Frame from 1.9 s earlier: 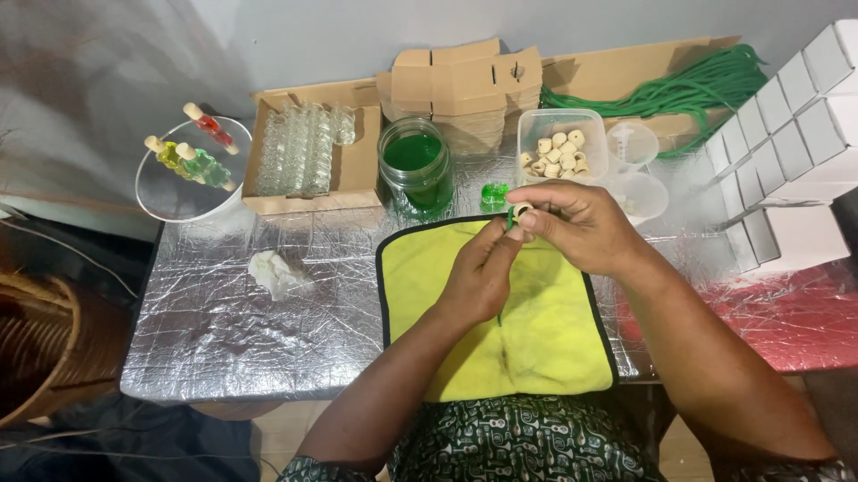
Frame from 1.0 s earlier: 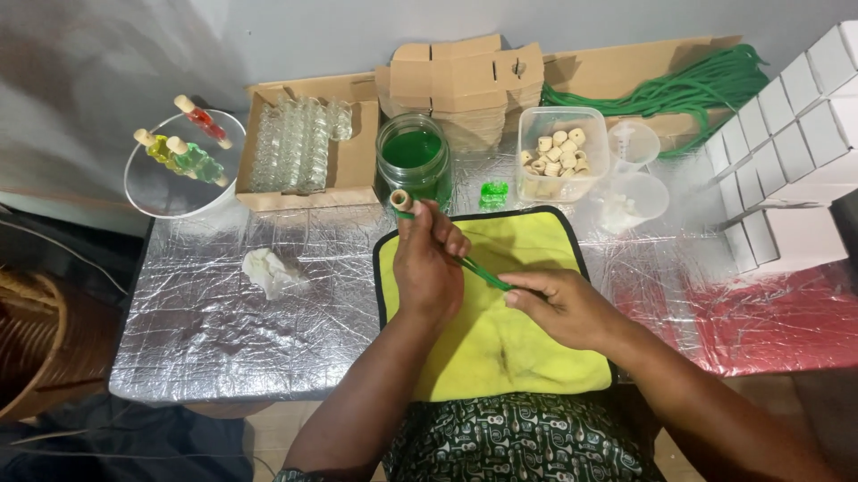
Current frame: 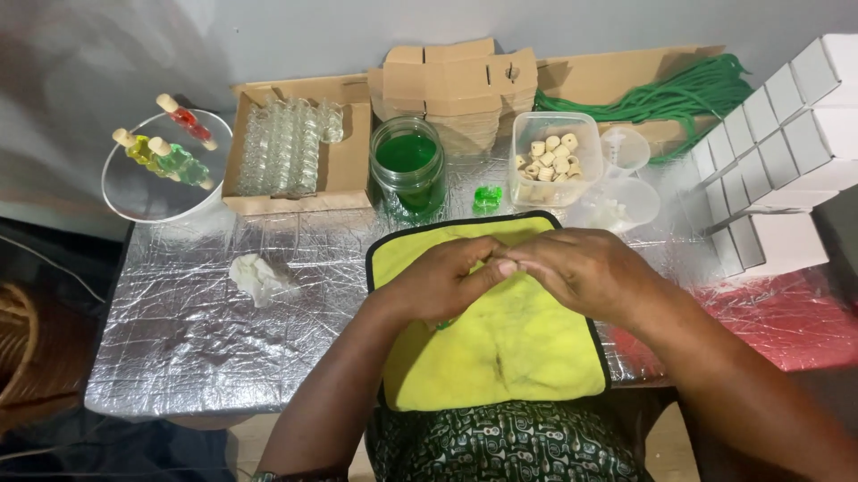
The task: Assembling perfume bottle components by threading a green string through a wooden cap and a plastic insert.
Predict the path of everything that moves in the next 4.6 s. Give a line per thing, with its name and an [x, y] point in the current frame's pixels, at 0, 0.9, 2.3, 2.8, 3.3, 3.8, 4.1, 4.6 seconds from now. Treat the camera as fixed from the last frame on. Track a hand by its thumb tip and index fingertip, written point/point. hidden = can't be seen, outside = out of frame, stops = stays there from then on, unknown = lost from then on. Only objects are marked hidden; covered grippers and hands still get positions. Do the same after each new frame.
green string: [446, 323] [474, 290] [471, 287] [465, 282] [463, 275] [460, 276] [455, 291] [456, 293]
small wooden bead: hidden hidden hidden hidden [538, 127] [518, 188] [512, 202] [512, 205]
left hand: [512, 268]/[515, 263] [516, 260]/[514, 270] [509, 241]/[507, 256] [498, 220]/[508, 219] [489, 207]/[500, 203] [481, 200]/[493, 202] [494, 211]/[502, 215] [494, 218]/[505, 222]
right hand: [526, 263]/[503, 255] [523, 156]/[516, 162] [530, 167]/[535, 163] [525, 165]/[526, 165] [547, 143]/[537, 123] [512, 197]/[513, 178] [508, 215]/[509, 194] [506, 219]/[507, 197]

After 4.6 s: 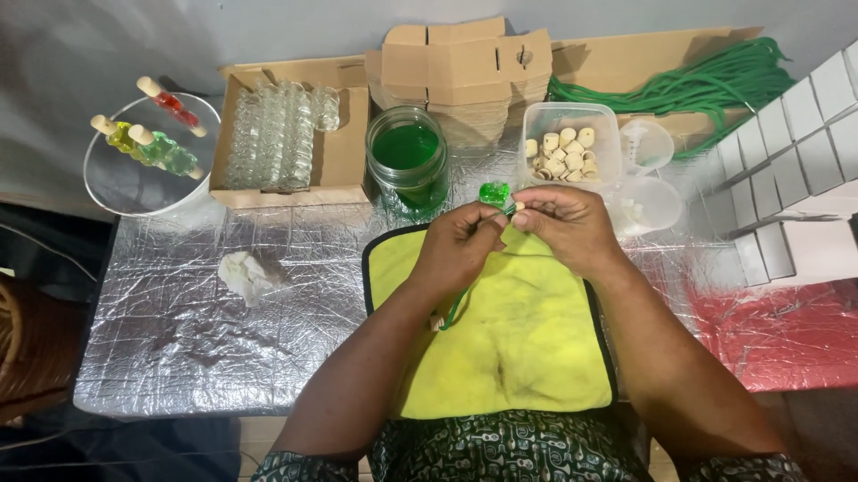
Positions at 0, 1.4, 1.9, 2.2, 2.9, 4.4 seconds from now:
green string: [456, 303] [458, 305] [460, 306] [459, 307] [469, 295] [491, 274]

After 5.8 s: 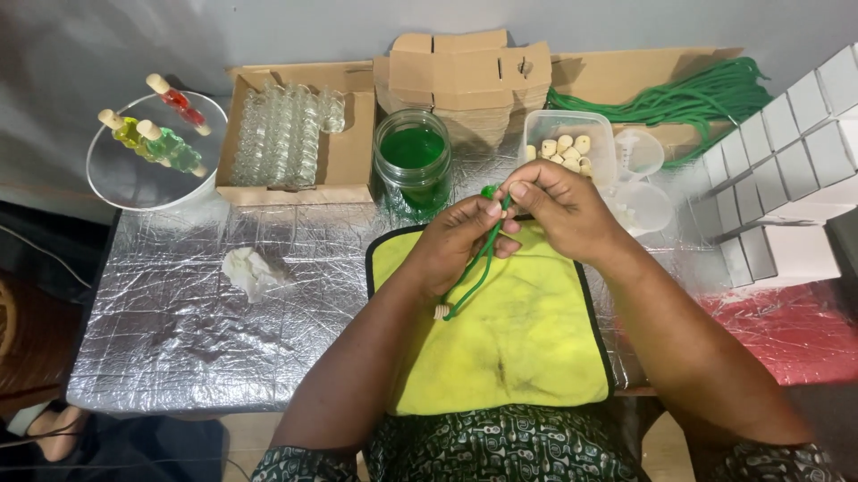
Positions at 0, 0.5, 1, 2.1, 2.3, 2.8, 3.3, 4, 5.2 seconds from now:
green string: [483, 264] [490, 241] [502, 218] [513, 195] [516, 189] [523, 179] [541, 161] [568, 140] [546, 277]
wooden cap: [441, 312] [451, 297] [464, 282] [484, 271] [485, 270] [484, 265] [487, 252] [494, 237] [510, 245]
left hand: [498, 205]/[507, 217] [499, 206]/[507, 216] [501, 205]/[510, 215] [501, 205]/[510, 215] [501, 206]/[510, 216] [499, 210]/[513, 218] [503, 213]/[513, 220] [503, 211]/[512, 224] [534, 262]/[532, 227]
right hand: [509, 192]/[493, 196] [522, 160]/[511, 164] [537, 139]/[526, 142] [557, 108]/[548, 111] [563, 103]/[552, 105] [579, 91]/[573, 99] [606, 68]/[598, 79] [656, 38]/[647, 47] [536, 243]/[523, 210]

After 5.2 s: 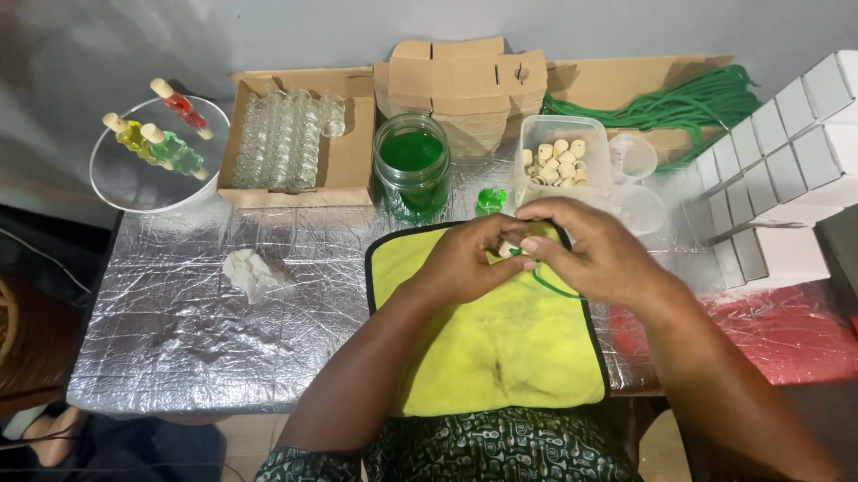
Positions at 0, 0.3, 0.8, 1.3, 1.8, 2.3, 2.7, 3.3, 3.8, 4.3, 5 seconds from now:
green string: [542, 278] [540, 275] [543, 242] [555, 231] [551, 236] [573, 229] [563, 275] [563, 275] [563, 275] [562, 274] [566, 231]
wooden cap: [507, 248] [501, 238] [506, 230] [523, 210] [518, 215] [538, 204] [538, 203] [530, 212] stops
small wooden bead: hidden hidden [522, 233] [535, 216] [525, 219] [548, 208] [549, 205] [540, 213] [555, 212] [554, 215] [551, 218]
small green perfume bottle: [491, 201] [491, 201] [491, 201] [491, 201] [493, 202] [506, 214] [515, 226] [518, 230] stops
left hand: [530, 264]/[528, 230] [520, 249]/[518, 212] [509, 247]/[505, 211] [495, 221]/[483, 176] [497, 215]/[486, 186] [514, 222]/[502, 212] [524, 238]/[514, 223] [529, 237]/[518, 227] [518, 226]/[521, 226] [534, 248]/[529, 227] [528, 251]/[518, 231]
right hand: [532, 245]/[519, 213] [518, 237]/[503, 214] [515, 244]/[508, 213] [530, 220]/[527, 195] [527, 222]/[516, 202] [548, 211]/[544, 192] [551, 210]/[545, 190] [542, 216]/[534, 198] [545, 211]/[539, 196] [540, 217]/[535, 197] [537, 220]/[532, 202]

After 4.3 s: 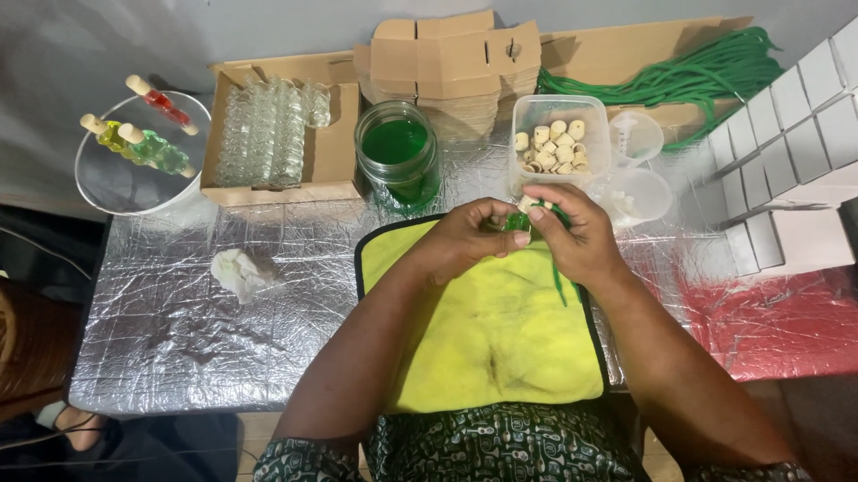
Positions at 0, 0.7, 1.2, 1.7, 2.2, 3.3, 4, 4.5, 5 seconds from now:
green string: [556, 268] [559, 222] stops

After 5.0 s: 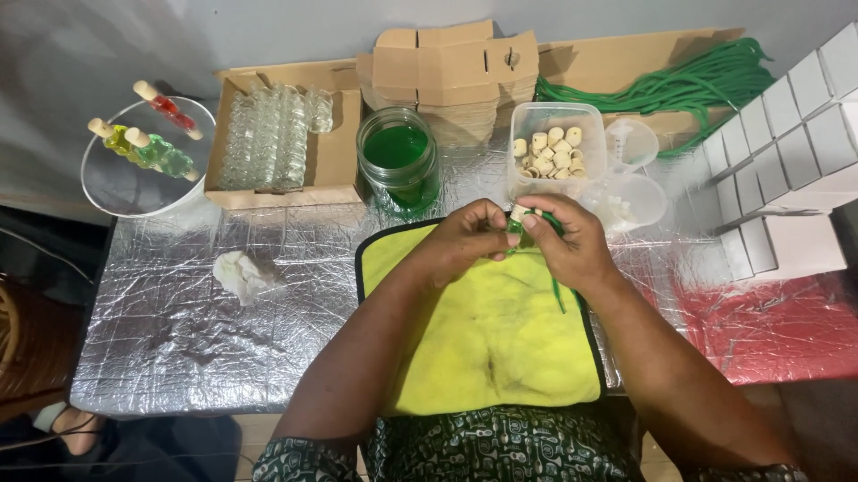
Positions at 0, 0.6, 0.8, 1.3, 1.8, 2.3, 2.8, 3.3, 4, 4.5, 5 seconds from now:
green string: [554, 224] [551, 225] [549, 226] [547, 232] [552, 227] [552, 227] [548, 232] [543, 235] [536, 236] stops
wooden cap: [520, 213] [519, 213] [517, 215] [513, 220] [519, 216] [522, 213] [516, 220] [510, 224] [504, 227] [504, 227] [501, 220]
small wooden bead: [538, 212] [536, 212] [533, 215] [530, 222] [537, 218] [538, 216] [533, 221] [527, 225] [519, 229] [521, 230] [518, 222]
small green perfume bottle: [513, 232] [511, 232] [508, 233] [496, 231] [507, 233] [509, 232] [501, 230] [495, 225] stops
right hand: [526, 216]/[519, 198] [525, 219]/[518, 199] [522, 221]/[517, 199] [511, 231]/[512, 204] [523, 224]/[520, 203] [524, 222]/[519, 198] [518, 228]/[515, 203] [509, 232]/[506, 208] stops

